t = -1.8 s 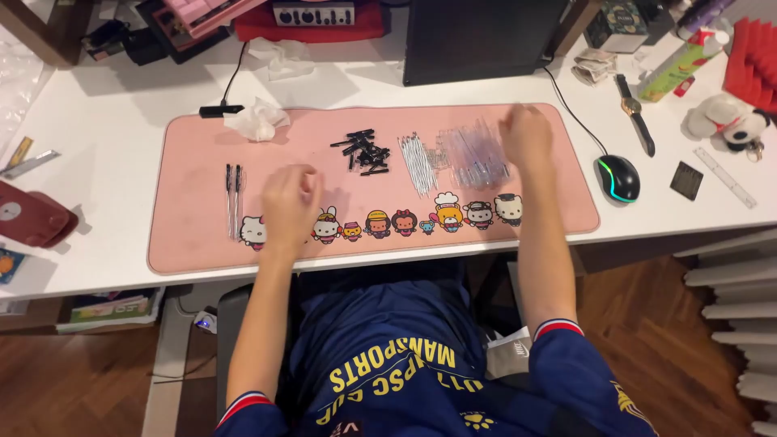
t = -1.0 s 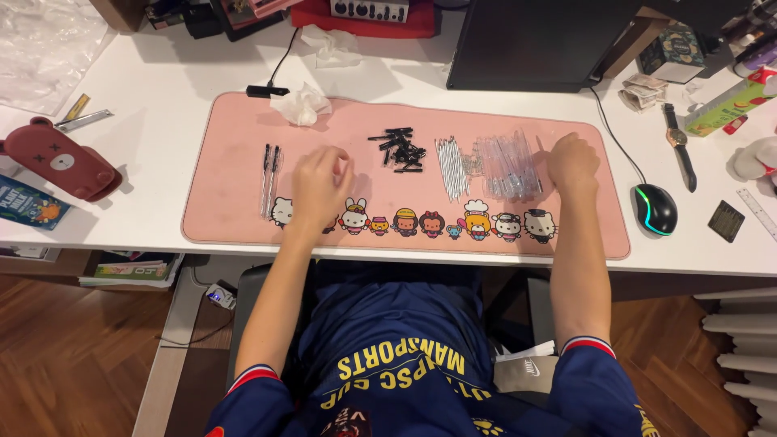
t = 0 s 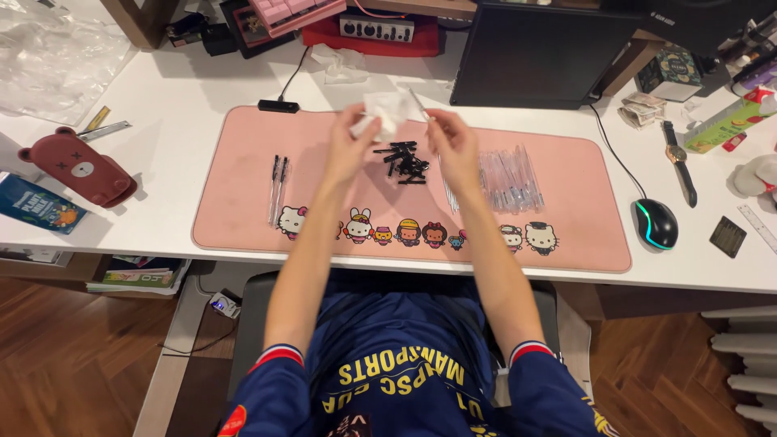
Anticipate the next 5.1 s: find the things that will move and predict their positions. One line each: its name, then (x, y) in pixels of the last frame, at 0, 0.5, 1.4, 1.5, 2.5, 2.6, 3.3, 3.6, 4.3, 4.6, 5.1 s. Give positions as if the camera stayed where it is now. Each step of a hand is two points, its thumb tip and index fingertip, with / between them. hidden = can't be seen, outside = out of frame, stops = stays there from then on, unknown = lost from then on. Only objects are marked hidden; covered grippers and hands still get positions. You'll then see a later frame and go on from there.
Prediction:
crumpled white tissue: (385, 112) (407, 130) (401, 129) (400, 128) (373, 117) (374, 118) (389, 125) (401, 140) (420, 182) (421, 183) (414, 169)
clear plastic pen barrel: (424, 112) (400, 133) (390, 121) (388, 124) (387, 136) (387, 136) (376, 117) (393, 121) (428, 145) (434, 140) (444, 137)
left hand: (382, 120)/(372, 103) (403, 139)/(408, 128) (401, 143)/(400, 128) (401, 144)/(403, 131) (374, 122)/(376, 117) (376, 124)/(378, 119) (392, 133)/(393, 127) (409, 153)/(410, 145) (413, 185)/(420, 184) (416, 187)/(419, 189) (411, 175)/(414, 176)
right hand: (432, 123)/(427, 111) (413, 137)/(416, 141) (408, 140)/(411, 143) (406, 143)/(410, 145) (402, 147)/(410, 147) (402, 148)/(411, 149) (401, 148)/(404, 153) (430, 132)/(425, 134) (427, 139)/(426, 145) (434, 132)/(429, 135) (456, 121)/(454, 121)

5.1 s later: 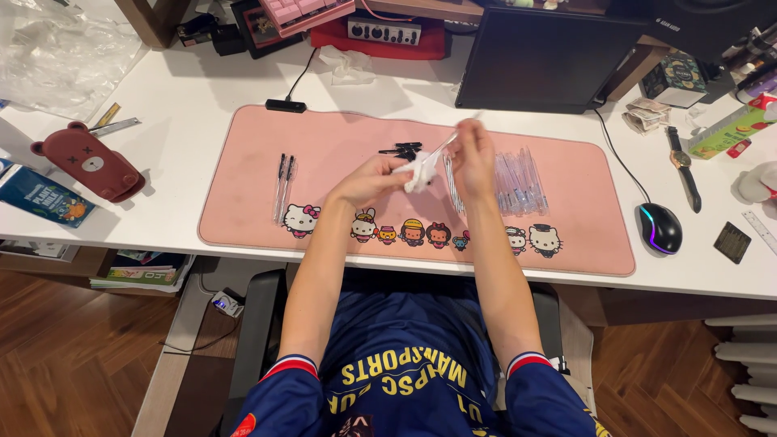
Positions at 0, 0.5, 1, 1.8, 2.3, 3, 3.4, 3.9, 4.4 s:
crumpled white tissue: (420, 171) (421, 161) (410, 148) (399, 152) (398, 146) (389, 129) (386, 126) (392, 129) (341, 117)
clear plastic pen barrel: (450, 140) (456, 132) (428, 134) (411, 141) (416, 125) (396, 142) (397, 141) (404, 129) (460, 103)
left hand: (417, 177)/(420, 178) (417, 164)/(422, 158) (402, 155)/(415, 147) (402, 154)/(402, 145) (402, 150)/(399, 143) (392, 135)/(389, 136) (386, 129)/(391, 132) (394, 132)/(394, 136) (349, 114)/(331, 110)
right hand: (463, 124)/(460, 124) (470, 121)/(463, 120) (446, 135)/(444, 132) (416, 152)/(428, 148) (423, 142)/(436, 143) (400, 157)/(402, 152) (405, 155)/(404, 153) (415, 144)/(413, 144) (457, 127)/(446, 128)

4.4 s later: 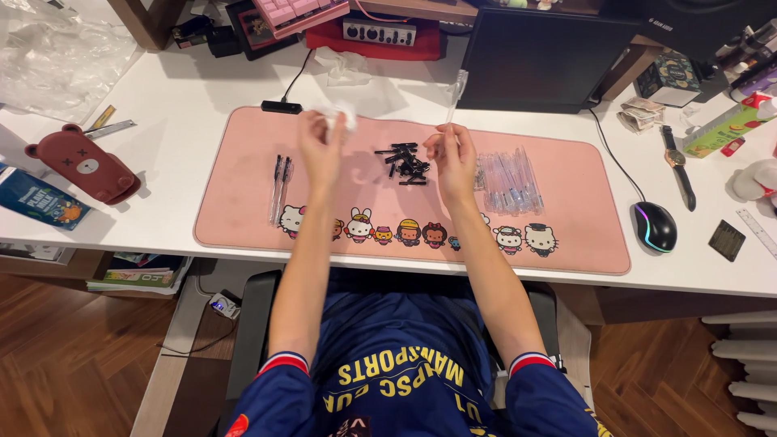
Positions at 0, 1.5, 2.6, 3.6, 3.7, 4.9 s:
crumpled white tissue: (336, 119) (282, 111) stops
clear plastic pen barrel: (454, 104) (418, 127) (397, 137) (370, 130) stops
left hand: (344, 116)/(326, 112) (382, 110)/(370, 87) (390, 139)/(390, 130) (366, 121)/(368, 120) stops
right hand: (451, 129)/(441, 129) (423, 138)/(417, 138) (424, 140)/(422, 136) (439, 140)/(430, 139) (458, 130)/(448, 129) (483, 179)/(482, 173)

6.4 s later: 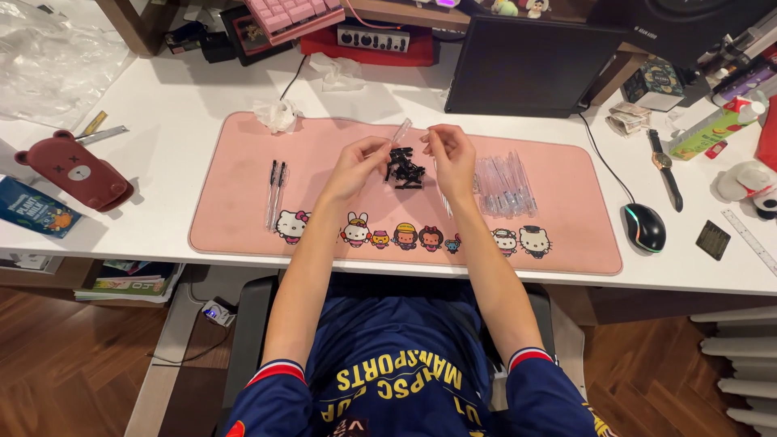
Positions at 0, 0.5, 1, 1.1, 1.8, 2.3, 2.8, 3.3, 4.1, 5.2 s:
clear plastic pen barrel: (391, 143) (384, 135) (371, 132) (369, 131) (378, 131) (386, 134) (387, 136) (392, 137) (412, 150) (409, 172)
left hand: (389, 146)/(393, 143) (380, 143)/(380, 131) (362, 125)/(365, 126) (360, 124)/(366, 124) (368, 129)/(371, 120) (375, 133)/(377, 123) (380, 136)/(381, 125) (386, 139)/(386, 128) (411, 161)/(410, 149) (411, 172)/(417, 172)
right hand: (431, 133)/(429, 128) (446, 130)/(444, 126) (449, 130)/(448, 126) (449, 130)/(448, 126) (440, 132)/(440, 128) (433, 136)/(432, 132) (429, 138)/(429, 135) (432, 138)/(431, 134) (433, 136)/(436, 118) (419, 143)/(416, 127)

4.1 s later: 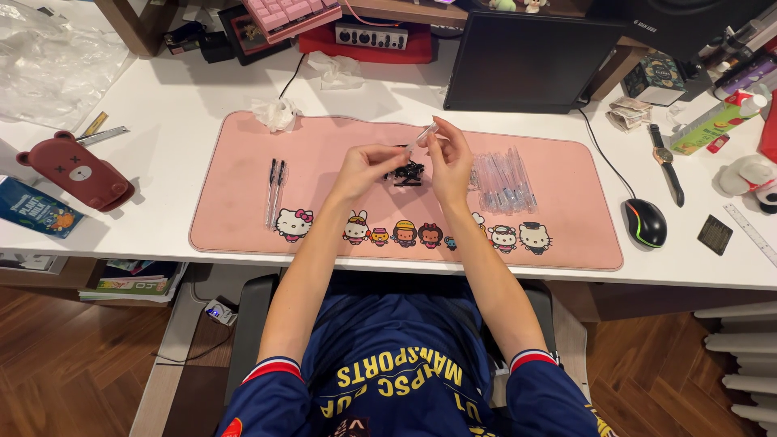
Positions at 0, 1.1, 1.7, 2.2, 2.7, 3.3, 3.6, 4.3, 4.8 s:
clear plastic pen barrel: (410, 148) (407, 170) (404, 176) (404, 177) (400, 175) (371, 141) (365, 139) (366, 142) (371, 145)
small clear pen end piece: (432, 127) (419, 136) (414, 143) (412, 143) (409, 141) (370, 107) (364, 103) (364, 104) (371, 108)
left hand: (409, 159)/(408, 147) (409, 170)/(416, 170) (407, 165)/(411, 164) (406, 166)/(410, 167) (403, 164)/(407, 166) (370, 137)/(380, 136) (361, 130)/(372, 129) (362, 131)/(373, 130) (367, 132)/(376, 131)
right hand: (431, 134)/(434, 116) (417, 141)/(414, 124) (410, 147)/(408, 130) (409, 148)/(407, 133) (414, 145)/(409, 132) (479, 116)/(477, 120) (457, 174)/(463, 175) (458, 180)/(459, 185) (460, 173)/(461, 176)

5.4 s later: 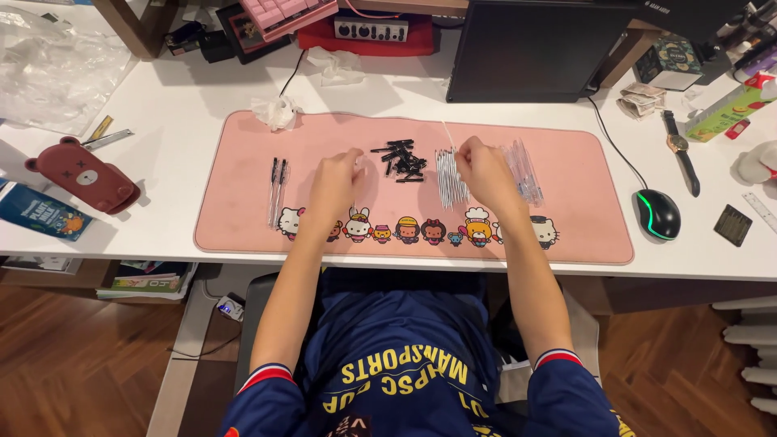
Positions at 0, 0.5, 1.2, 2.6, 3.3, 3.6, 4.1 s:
crumpled white tissue: (277, 112) (277, 112) (282, 109) (390, 127) (400, 134) (422, 169) (424, 173)
thin white pen refill: (453, 143) (438, 126) (436, 123) (386, 127) (402, 147) (420, 170) (421, 171)
left hand: (361, 174)/(362, 158) (364, 176)/(361, 159) (286, 122)/(270, 97) (393, 128)/(392, 126) (398, 137)/(400, 135) (421, 175)/(426, 170) (420, 178)/(427, 172)
right hand: (457, 158)/(462, 162) (447, 143)/(447, 145) (446, 137)/(442, 140) (402, 142)/(399, 149) (428, 134)/(418, 136) (425, 140)/(416, 150) (422, 148)/(421, 156)

